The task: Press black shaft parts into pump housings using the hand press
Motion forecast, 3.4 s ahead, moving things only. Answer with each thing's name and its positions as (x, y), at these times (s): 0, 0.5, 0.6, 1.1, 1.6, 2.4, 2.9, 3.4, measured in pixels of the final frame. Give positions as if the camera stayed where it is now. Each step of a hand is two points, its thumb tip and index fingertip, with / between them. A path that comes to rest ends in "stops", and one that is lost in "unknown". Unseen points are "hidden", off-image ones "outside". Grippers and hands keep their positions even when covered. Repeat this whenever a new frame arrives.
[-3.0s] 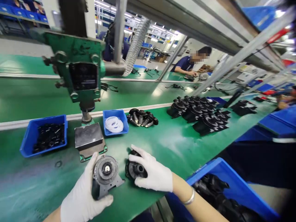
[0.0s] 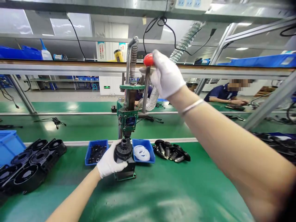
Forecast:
black pump housing with fitted rotor: (124, 158) (125, 153) (125, 151) (125, 152) (125, 156) (127, 200) (128, 201) (128, 203)
black pump cover with spout: (124, 147) (126, 145) (126, 144) (125, 144) (125, 147) (132, 188) stops
press lever with red knob: (157, 97) (169, 106) (170, 108) (168, 128) (168, 116) (147, 93) stops
left hand: (126, 162)/(123, 140) (128, 158)/(123, 138) (128, 157)/(123, 138) (128, 158)/(121, 138) (129, 164)/(123, 141) outside/(128, 176) outside/(128, 177) (124, 216)/(128, 176)

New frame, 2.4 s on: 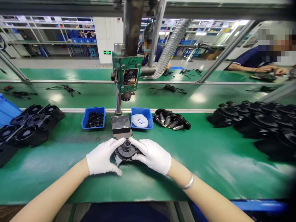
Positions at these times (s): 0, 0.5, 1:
left hand: (120, 175)/(124, 139) (121, 177)/(124, 140) (119, 167)/(124, 139)

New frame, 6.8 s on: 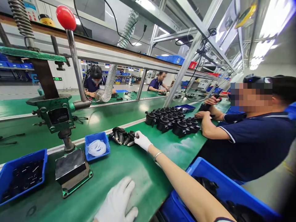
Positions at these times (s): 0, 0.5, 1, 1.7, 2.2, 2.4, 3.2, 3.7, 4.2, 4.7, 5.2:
rotor shaft with black impeller: (136, 136) (141, 152) (128, 162) (82, 192) (84, 194) (85, 196) (88, 190) (89, 182) (92, 172) (98, 161) (102, 158)
left hand: (135, 210)/(135, 184) (140, 159)/(133, 143) (128, 169)/(129, 163) (81, 201)/(83, 187) (83, 204)/(85, 191) (83, 205)/(84, 196) (80, 201)/(81, 184) (55, 191)/(44, 209) (37, 166)/(32, 166) (52, 164)/(51, 160) (108, 175)/(106, 178)
right hand: (133, 137)/(134, 138) (143, 150)/(144, 148) (129, 161)/(129, 155) (89, 175)/(83, 172) (94, 188)/(87, 181) (94, 198)/(87, 188) (94, 194)/(90, 186) (95, 187)/(95, 180) (99, 168)/(97, 162) (104, 160)/(104, 155) (107, 165)/(109, 155)

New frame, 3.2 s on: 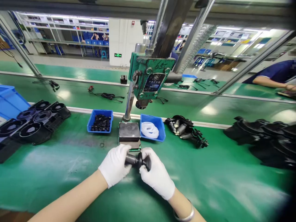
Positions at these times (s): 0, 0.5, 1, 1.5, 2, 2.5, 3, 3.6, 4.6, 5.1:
rotor shaft with black impeller: (137, 161) (143, 157) (148, 151) (156, 145) (161, 144) (165, 142) (156, 149) (143, 157) (147, 154) (145, 153)
small black bushing cap: hidden hidden hidden hidden hidden hidden (135, 154) (129, 151) (134, 145) (132, 144)
left hand: (129, 163)/(131, 152) (115, 145)/(107, 150) (105, 120)/(102, 119) (119, 126)/(117, 122) (167, 166)/(159, 165) (167, 171)/(161, 169) (134, 150)/(135, 152) (131, 147)/(129, 147) (127, 159)/(130, 139) outside
right hand: (144, 169)/(142, 161) (147, 165)/(150, 160) (159, 153)/(153, 145) (166, 149)/(163, 142) (164, 154)/(170, 147) (167, 151)/(173, 145) (163, 155)/(165, 147) (152, 168)/(153, 159) (151, 157)/(153, 151) unknown

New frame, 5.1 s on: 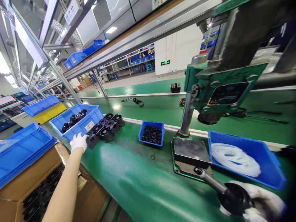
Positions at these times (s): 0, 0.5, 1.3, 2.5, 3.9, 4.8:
rotor shaft with black impeller: (227, 195) (222, 192) (230, 196) outside (220, 213) (210, 216)
black pump housing: (90, 141) (114, 161) (148, 170) (202, 218) outside (194, 207)
left hand: (88, 141)/(89, 137) (117, 169)/(105, 148) (145, 177)/(142, 156) (166, 185)/(171, 177) (197, 174)/(207, 182) outside/(197, 174)

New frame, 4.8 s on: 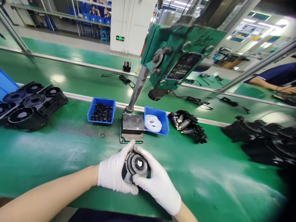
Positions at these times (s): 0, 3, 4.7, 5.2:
rotor shaft with black impeller: (139, 165) hidden (140, 159) (154, 172)
black pump housing: (133, 170) hidden (139, 167) (151, 179)
left hand: (136, 193)/(136, 139) (124, 157)/(122, 133) (140, 181)/(135, 145) (142, 176)/(147, 159)

